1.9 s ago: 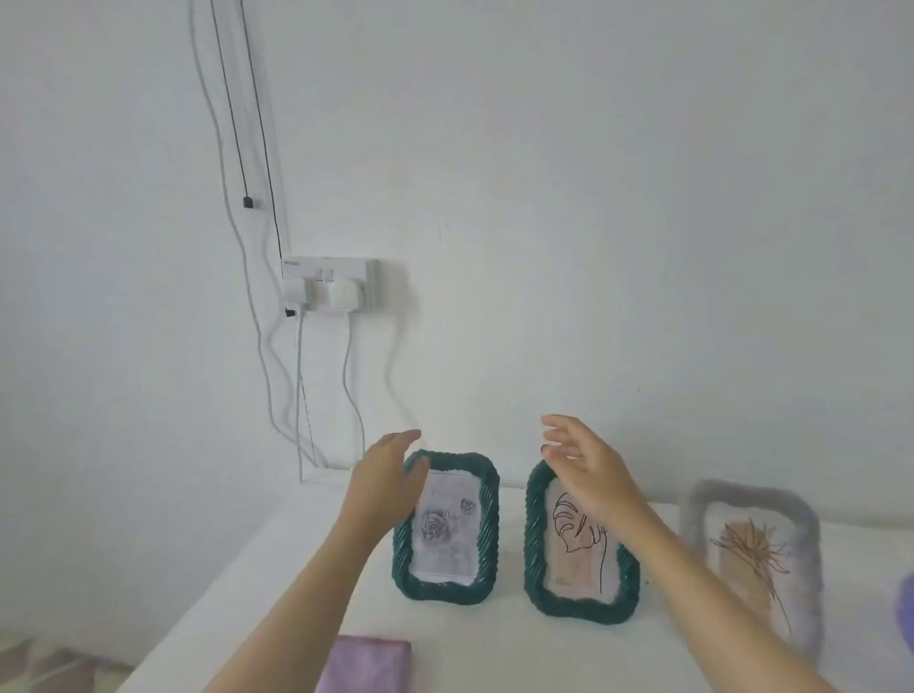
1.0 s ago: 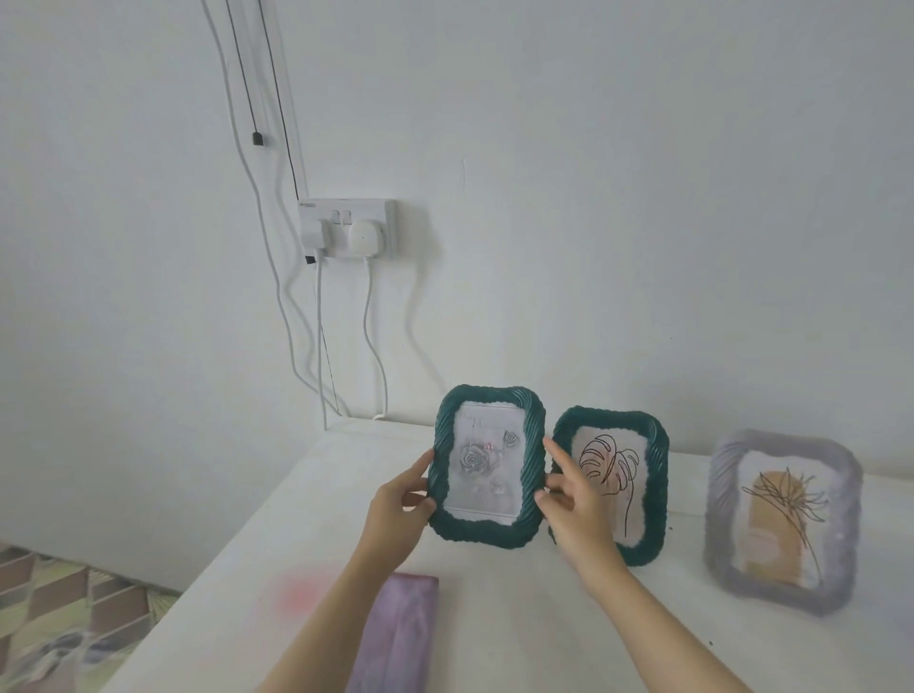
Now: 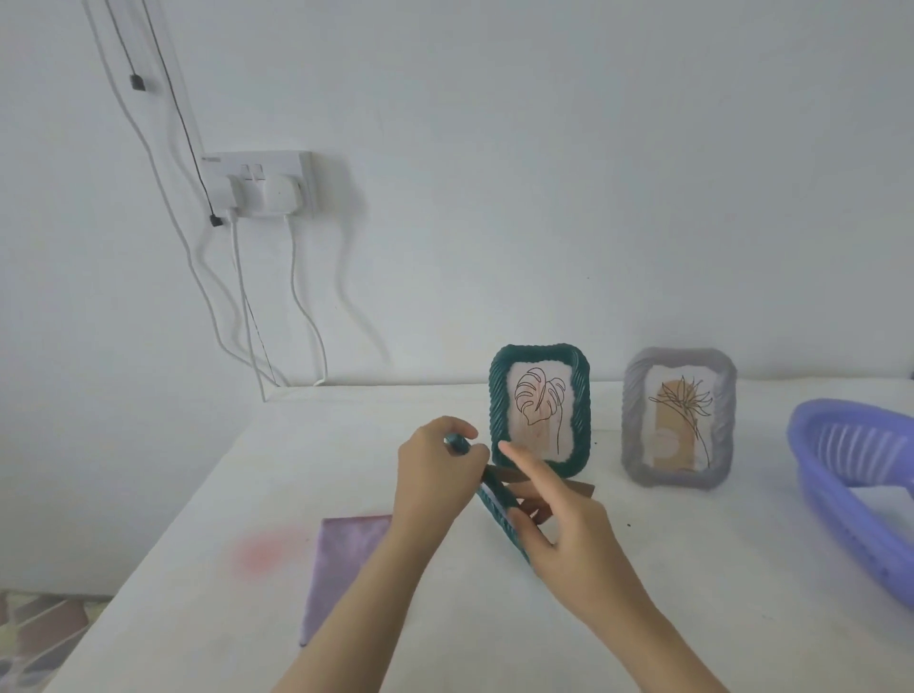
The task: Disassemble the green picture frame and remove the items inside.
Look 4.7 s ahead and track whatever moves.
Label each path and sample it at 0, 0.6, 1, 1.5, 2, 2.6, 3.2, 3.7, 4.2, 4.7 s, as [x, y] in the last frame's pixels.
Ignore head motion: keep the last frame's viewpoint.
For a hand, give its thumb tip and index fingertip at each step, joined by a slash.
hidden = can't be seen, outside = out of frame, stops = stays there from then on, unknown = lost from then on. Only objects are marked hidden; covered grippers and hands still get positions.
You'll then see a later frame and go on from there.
green picture frame: [497, 500] [526, 530] [526, 567] stops
brown cardboard backing: [526, 490] [526, 529] [527, 565] [534, 564] stops
left hand: [473, 450]/[481, 436] [460, 479]/[474, 460] [493, 521]/[480, 488] [512, 555]/[485, 497] [537, 605]/[480, 488] [531, 601]/[490, 489] [516, 588]/[485, 509] [502, 648]/[497, 609] [502, 647]/[506, 619] [501, 647]/[502, 634]
right hand: [507, 508]/[496, 446] [587, 519]/[582, 481] [590, 544]/[581, 509] [585, 537]/[581, 503] [544, 595]/[558, 490] [538, 596]/[554, 489] [543, 594]/[560, 497] [587, 655]/[580, 602] [582, 659]/[574, 624] [576, 658]/[573, 633]

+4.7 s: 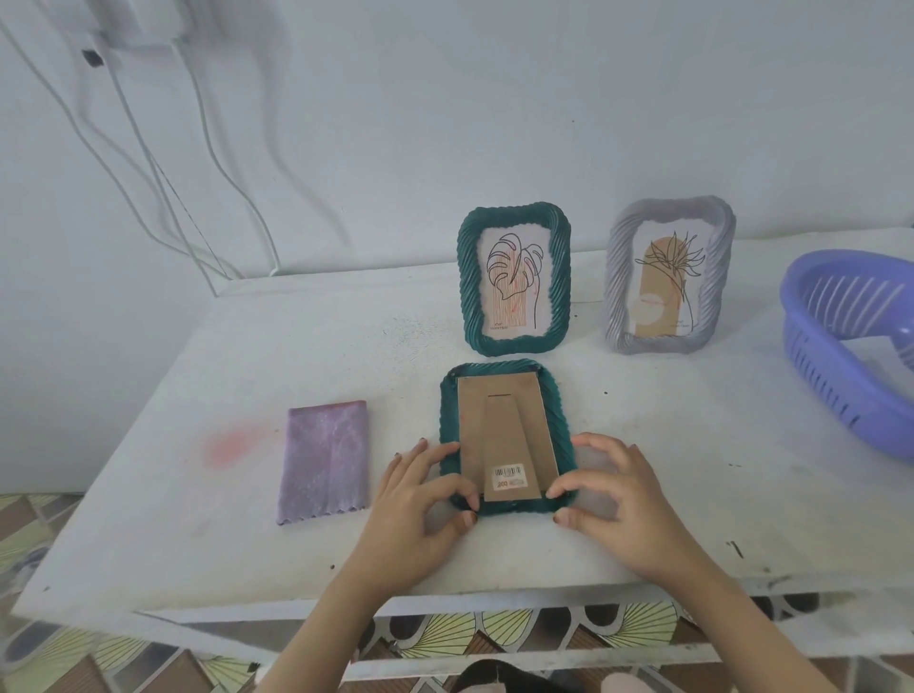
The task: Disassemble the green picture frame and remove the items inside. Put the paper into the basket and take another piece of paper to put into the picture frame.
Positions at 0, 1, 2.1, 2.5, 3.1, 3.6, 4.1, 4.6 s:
brown cardboard backing: [506, 436] [505, 437] [503, 429] [426, 370] [394, 368] stops
paper with rose drawing: hidden hidden hidden [501, 433] [501, 433] [500, 434] [497, 430] [523, 433]
left hand: [474, 513]/[476, 501] [508, 484]/[467, 405] [499, 470]/[495, 426] [421, 408]/[414, 361] [381, 385]/[380, 359] [469, 464]/[464, 405] [471, 465]/[471, 405] [481, 467]/[475, 404]
right hand: [548, 516]/[545, 495] [542, 434]/[546, 393] [551, 444]/[537, 410] [551, 453]/[535, 430] [555, 455]/[538, 426] [522, 445]/[523, 402] [531, 433]/[527, 413] [563, 431]/[554, 415]

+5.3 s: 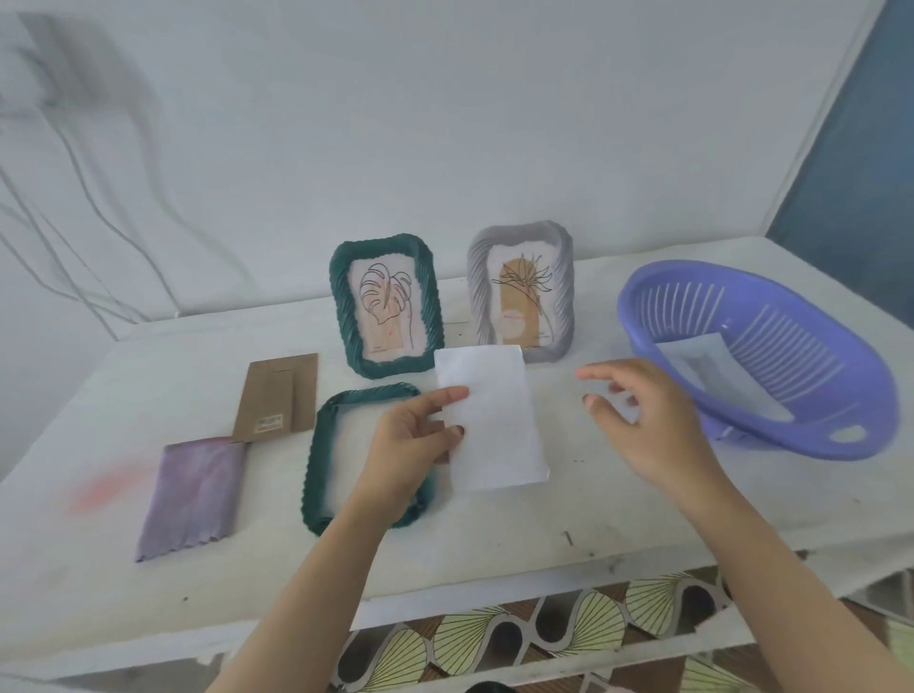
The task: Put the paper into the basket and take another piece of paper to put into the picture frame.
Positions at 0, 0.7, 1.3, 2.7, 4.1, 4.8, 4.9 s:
paper with rose drawing: [490, 416] [636, 413] stops
paper with cat drawing: hidden hidden [737, 375] [723, 344] [394, 438] [369, 459] [371, 459]
purple plastic basket: [754, 357] [740, 343] [719, 363] [704, 368] stops
left hand: [458, 431]/[470, 394] [609, 424]/[609, 393] [620, 399]/[610, 369] [694, 360]/[696, 320] [355, 425]/[360, 405] [343, 456]/[331, 427] [344, 458]/[330, 427]
right hand: [587, 397]/[572, 378] [730, 372]/[693, 346] [700, 418]/[669, 399] [764, 341]/[750, 306] [436, 429]/[430, 414] [402, 446]/[395, 425] [403, 445]/[396, 423]

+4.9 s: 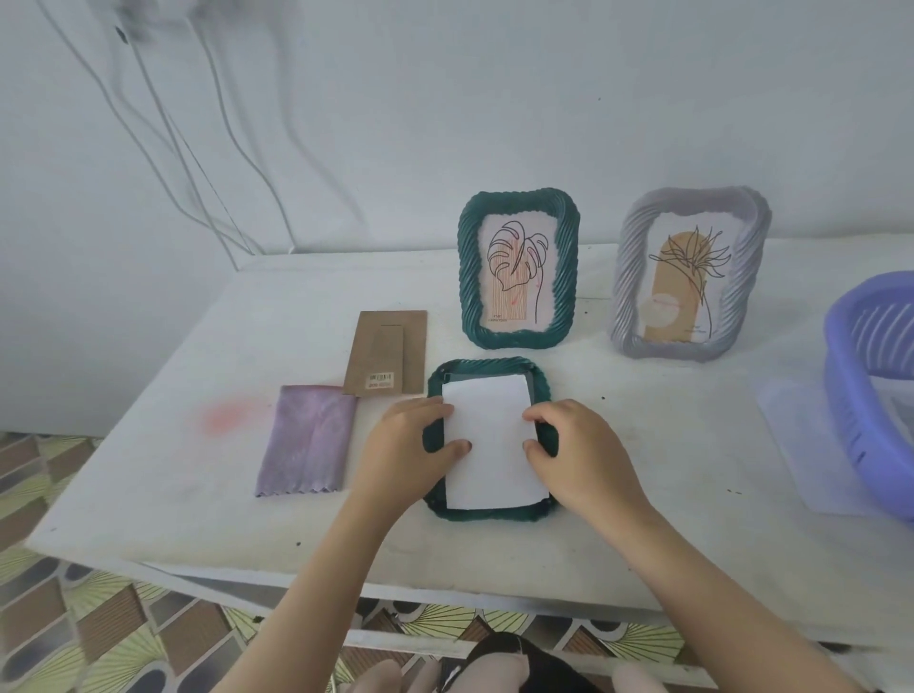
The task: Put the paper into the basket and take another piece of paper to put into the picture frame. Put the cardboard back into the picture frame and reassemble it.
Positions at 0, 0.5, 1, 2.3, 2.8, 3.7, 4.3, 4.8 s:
brown cardboard backing: [387, 353] [387, 353] [387, 353] [389, 351] [390, 341] [490, 410] [492, 431] [493, 435]
left hand: [464, 435]/[449, 398] [461, 423]/[451, 389] [466, 427]/[449, 391] [380, 367]/[358, 343] [370, 358]/[378, 338] [470, 430]/[458, 394] [481, 444]/[464, 402] [478, 464]/[466, 413]
right hand: [531, 435]/[523, 408] [527, 432]/[522, 409] [529, 433]/[523, 411] [520, 426]/[520, 399] [517, 426]/[518, 398] [529, 410]/[529, 373] [528, 431]/[523, 397] [528, 430]/[523, 398]

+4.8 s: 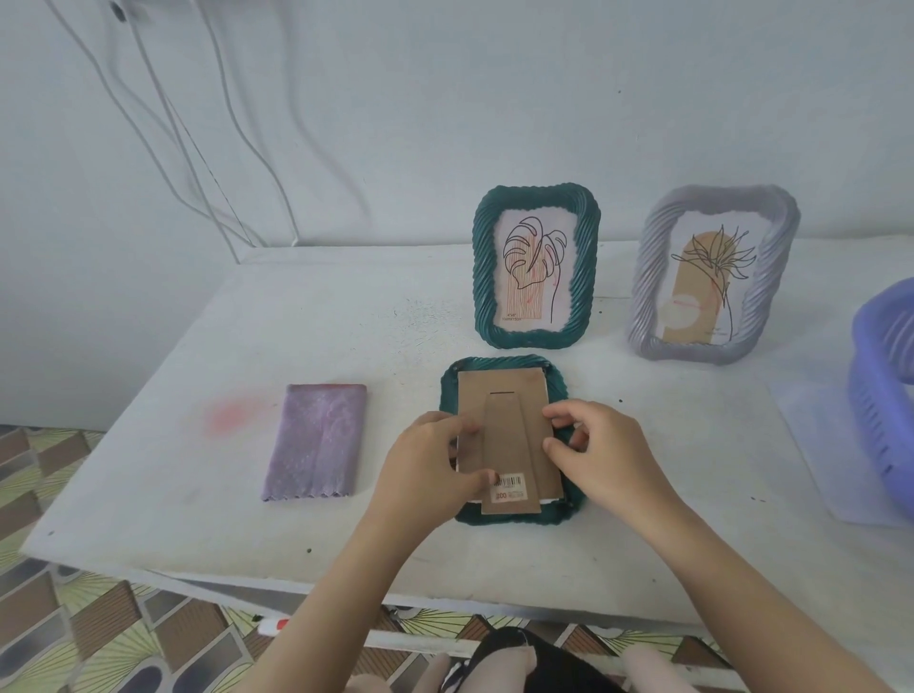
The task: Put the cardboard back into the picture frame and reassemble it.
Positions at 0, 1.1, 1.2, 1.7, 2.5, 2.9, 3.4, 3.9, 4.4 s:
left hand: [495, 469]/[482, 416] [495, 459]/[480, 399] [486, 430]/[481, 402] [471, 411]/[458, 370] [474, 415]/[463, 352] [475, 415]/[472, 366] [475, 418]/[473, 366] [468, 447]/[503, 434] [478, 507]/[504, 454]
right hand: [546, 433]/[540, 400] [522, 433]/[539, 378] [528, 422]/[539, 382] [542, 402]/[545, 356] [541, 406]/[538, 351] [541, 407]/[537, 355] [542, 407]/[528, 377] [539, 466]/[520, 417] [549, 519]/[521, 443]

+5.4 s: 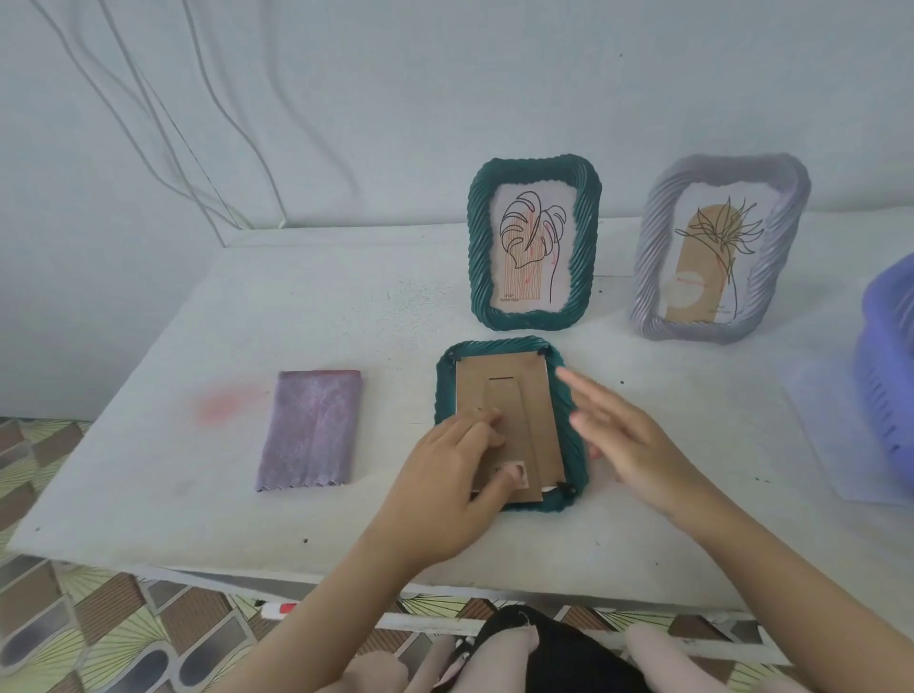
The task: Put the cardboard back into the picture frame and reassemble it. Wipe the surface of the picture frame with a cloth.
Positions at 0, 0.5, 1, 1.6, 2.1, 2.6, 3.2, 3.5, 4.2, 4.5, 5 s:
green picture frame: [508, 426] [483, 350] [484, 409] [506, 419] stops
paper with cat drawing: hidden hidden [486, 409] [504, 415] [487, 415] stops
folded purple cloth: [310, 430] [310, 430] [310, 430] [310, 430] [313, 427] [363, 419] [516, 412] [513, 408] [512, 443] [503, 378] [527, 448]
left hand: [519, 466]/[508, 442] [512, 369]/[492, 346] [431, 411]/[457, 390] [438, 422]/[434, 383] [318, 417]/[318, 373] [348, 390]/[352, 359] [469, 441]/[452, 369] [480, 488]/[451, 391] stops
right hand: [570, 409]/[556, 365] [585, 355]/[551, 341] [561, 397]/[561, 358] [570, 422]/[561, 367] [575, 424]/[553, 369] [559, 412]/[549, 360] [532, 401]/[531, 337] [496, 434]/[494, 377] [507, 468]/[487, 424] [493, 396]/[489, 357] [523, 467]/[503, 428]

